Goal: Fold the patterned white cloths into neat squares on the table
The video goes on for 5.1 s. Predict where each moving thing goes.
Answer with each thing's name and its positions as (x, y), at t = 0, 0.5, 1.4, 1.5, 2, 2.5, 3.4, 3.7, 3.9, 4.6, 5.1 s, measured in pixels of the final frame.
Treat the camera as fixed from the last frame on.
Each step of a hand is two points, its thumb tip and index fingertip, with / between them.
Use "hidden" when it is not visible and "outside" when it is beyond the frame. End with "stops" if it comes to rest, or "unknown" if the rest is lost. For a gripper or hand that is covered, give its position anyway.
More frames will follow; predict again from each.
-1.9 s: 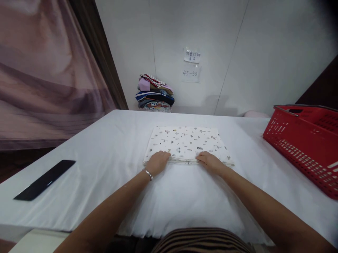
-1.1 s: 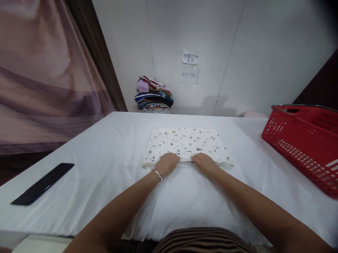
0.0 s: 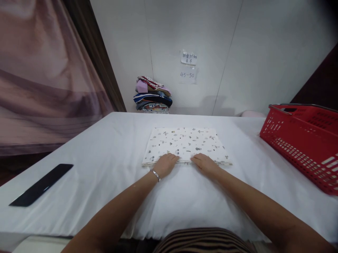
left hand: (174, 162)/(179, 159) (173, 163)/(177, 160) (173, 163)/(176, 161) (172, 163)/(176, 161) (173, 163)/(173, 165) (163, 150)/(160, 143) (168, 132)/(160, 128) (168, 133)/(160, 129) (168, 133)/(161, 129) (141, 151)/(141, 156) (142, 170)/(143, 170)
right hand: (196, 163)/(190, 160) (210, 165)/(204, 160) (224, 153)/(227, 155) (223, 153)/(225, 153) (228, 158)/(229, 153) (204, 140)/(205, 133) (202, 136)/(205, 131) (196, 133)/(200, 128) (178, 135)/(179, 129) (183, 151)/(182, 143) (154, 167)/(152, 167)

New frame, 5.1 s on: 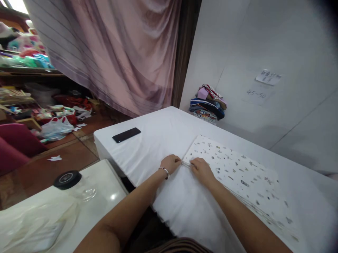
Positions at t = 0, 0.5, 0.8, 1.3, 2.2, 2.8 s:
right hand: (192, 166)/(189, 165) (188, 163)/(187, 165) (188, 163)/(187, 164) (186, 161)/(186, 163) (186, 163)/(185, 163) (187, 166)/(184, 164)

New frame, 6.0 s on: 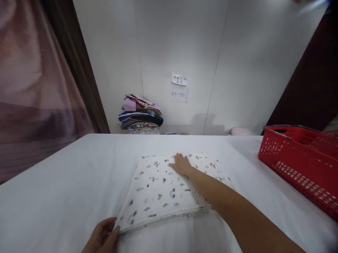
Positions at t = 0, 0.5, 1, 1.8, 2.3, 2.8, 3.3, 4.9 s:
patterned white cloth: (175, 185) (175, 185) (176, 186) (174, 183) (177, 185) (176, 186) (183, 187) (183, 180)
right hand: (171, 163)/(175, 155) (181, 159)/(186, 151) (191, 160)/(196, 154) (147, 168)/(153, 158) (133, 174)/(140, 162) (176, 181)/(179, 166) (227, 190)/(227, 177) (238, 196)/(236, 184)

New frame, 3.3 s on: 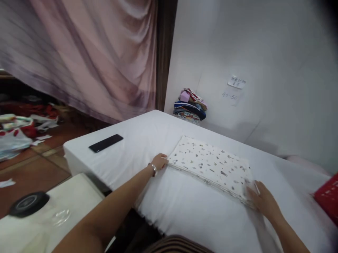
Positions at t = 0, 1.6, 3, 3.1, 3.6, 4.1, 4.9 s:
right hand: (249, 188)/(254, 181) (257, 195)/(261, 190) (225, 191)/(220, 189) (225, 191)/(220, 189) stops

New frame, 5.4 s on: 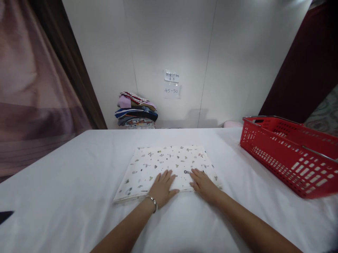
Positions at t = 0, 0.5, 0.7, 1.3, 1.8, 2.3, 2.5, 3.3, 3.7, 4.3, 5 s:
patterned white cloth: (169, 169) (167, 170) (170, 170) (172, 170) (174, 169) (174, 170) (173, 171) (176, 170) (173, 169) (172, 169) (167, 169)
left hand: (178, 190)/(177, 175) (179, 196)/(177, 177) (179, 197)/(177, 177) (180, 201)/(177, 178) (157, 160)/(151, 154) (157, 160)/(151, 154) unknown
right hand: (192, 184)/(188, 176) (189, 153)/(191, 145) (193, 152)/(197, 147) (170, 155)/(173, 148) (170, 155)/(173, 148) unknown

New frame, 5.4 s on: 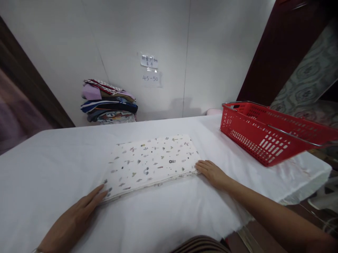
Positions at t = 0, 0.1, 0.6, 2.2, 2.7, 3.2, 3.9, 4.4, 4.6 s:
patterned white cloth: (151, 162) (151, 161) (153, 162) (143, 159) (158, 176) (157, 172) (157, 170) stops
left hand: (92, 210)/(108, 190) (94, 209)/(110, 190) (95, 206)/(111, 193) (20, 109)/(12, 96) (114, 150)/(115, 149) (116, 149)/(116, 148) (152, 154)/(149, 146) (138, 161)/(132, 153) (133, 161)/(131, 154)
right hand: (203, 172)/(195, 166) (203, 173)/(194, 167) (201, 173)/(192, 168) (222, 111)/(228, 94) (187, 135)/(186, 130) (185, 135)/(184, 132) (159, 150)/(159, 143) (174, 150)/(176, 143) (177, 150)/(179, 142)

